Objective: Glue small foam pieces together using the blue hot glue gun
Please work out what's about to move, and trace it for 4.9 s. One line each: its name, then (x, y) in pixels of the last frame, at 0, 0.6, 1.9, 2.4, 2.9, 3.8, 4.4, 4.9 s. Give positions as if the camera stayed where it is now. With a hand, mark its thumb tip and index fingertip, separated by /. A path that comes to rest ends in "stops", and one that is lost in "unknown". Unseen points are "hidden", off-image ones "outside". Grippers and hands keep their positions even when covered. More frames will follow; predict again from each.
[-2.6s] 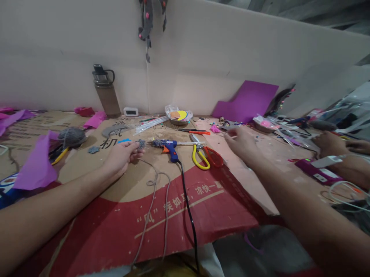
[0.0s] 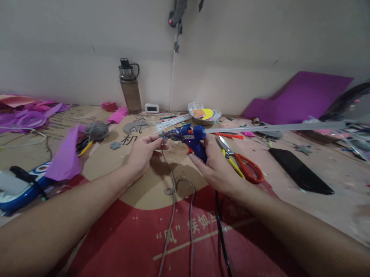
blue hot glue gun: (193, 138) (193, 138) (193, 139) (193, 139) (194, 137) (210, 145) stops
gray foam star on yarn: (164, 137) (163, 137) (163, 136) (163, 136) (161, 134) (166, 138) (171, 141) (172, 142)
left hand: (167, 138)/(163, 140) (167, 137)/(164, 140) (166, 138)/(163, 140) (167, 138)/(163, 140) (164, 136)/(161, 138) (167, 141)/(163, 142) (172, 145)/(170, 141) (175, 144)/(172, 142)
right hand: (190, 154)/(189, 135) (191, 154)/(189, 139) (191, 155)/(188, 138) (191, 155)/(188, 139) (191, 153)/(191, 135) (163, 151)/(172, 140) (177, 142)/(177, 142) (178, 139)/(180, 145)

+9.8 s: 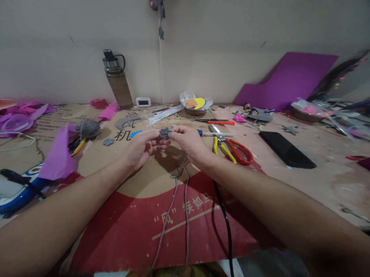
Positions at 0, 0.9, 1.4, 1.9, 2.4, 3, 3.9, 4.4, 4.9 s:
blue hot glue gun: (200, 133) (200, 133) (200, 133) (200, 133) (200, 133) (200, 133) (200, 133) (189, 135) (192, 132)
gray foam star on yarn: (165, 134) (168, 134) (168, 134) (168, 137) (161, 134) (162, 132) (158, 129) (151, 125) (154, 128)
left hand: (161, 133)/(166, 133) (158, 137)/(160, 135) (153, 133)/(149, 138) (168, 136)/(166, 141) (164, 137)/(159, 138) (164, 135)/(161, 136) (159, 131)/(157, 131) (151, 128)/(150, 128) (154, 130)/(153, 129)
right hand: (169, 135)/(171, 136) (172, 137)/(175, 138) (172, 136)/(175, 139) (169, 139)/(172, 143) (168, 138)/(169, 136) (167, 133)/(168, 141) (163, 142)/(162, 150) (187, 137)/(191, 138) (195, 141)/(196, 141)

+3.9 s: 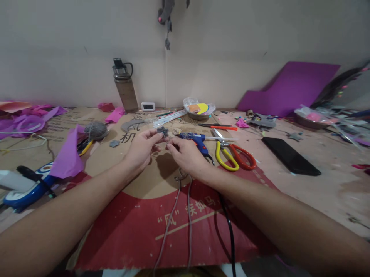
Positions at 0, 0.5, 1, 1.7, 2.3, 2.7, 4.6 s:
blue hot glue gun: (198, 142) (193, 139) (196, 136) (198, 114) (189, 132) (187, 135) (186, 133)
gray foam star on yarn: (163, 132) (156, 128) (159, 131) (161, 134) (162, 137) (162, 137) (158, 133)
left hand: (164, 134)/(163, 134) (156, 131)/(156, 131) (159, 133)/(158, 132) (161, 137)/(162, 137) (162, 138)/(161, 139) (164, 139)/(164, 139) (159, 134)/(157, 134)
right hand: (168, 145)/(166, 152) (191, 140)/(194, 142) (198, 145)/(200, 144) (195, 130)/(195, 119) (189, 145)/(185, 134) (188, 148)/(184, 139) (190, 131)/(193, 129)

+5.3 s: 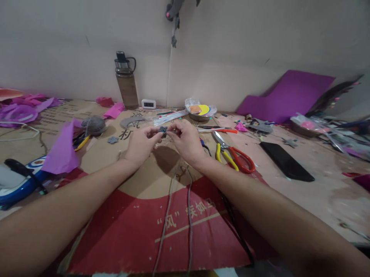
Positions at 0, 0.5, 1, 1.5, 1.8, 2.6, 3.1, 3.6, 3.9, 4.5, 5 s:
right hand: (169, 133)/(168, 134) (170, 130)/(170, 133) (171, 128)/(170, 133) (170, 131)/(170, 135) (168, 132)/(169, 137) (168, 135)/(169, 140) (166, 135)/(171, 141) (166, 134)/(170, 132) (165, 133)/(169, 135) stops

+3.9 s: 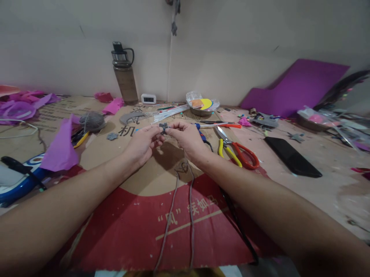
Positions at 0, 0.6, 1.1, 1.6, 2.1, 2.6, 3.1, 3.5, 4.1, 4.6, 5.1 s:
gray foam star on yarn: (164, 128) (161, 126) (163, 127) (165, 130) (164, 132) (167, 132) (166, 134) stops
left hand: (164, 129)/(163, 130) (161, 128)/(160, 129) (163, 129)/(161, 129) (165, 132)/(165, 133) (159, 129)/(164, 131) (163, 124)/(163, 133) (167, 138)/(164, 139) (163, 132)/(165, 136) (169, 137)/(164, 139) (166, 136)/(166, 137) (168, 134)/(167, 137)
right hand: (165, 129)/(169, 131) (163, 128)/(169, 128) (165, 129)/(168, 130) (167, 132)/(171, 133) (167, 134)/(171, 135) (171, 135)/(178, 136) (167, 136)/(171, 137) stops

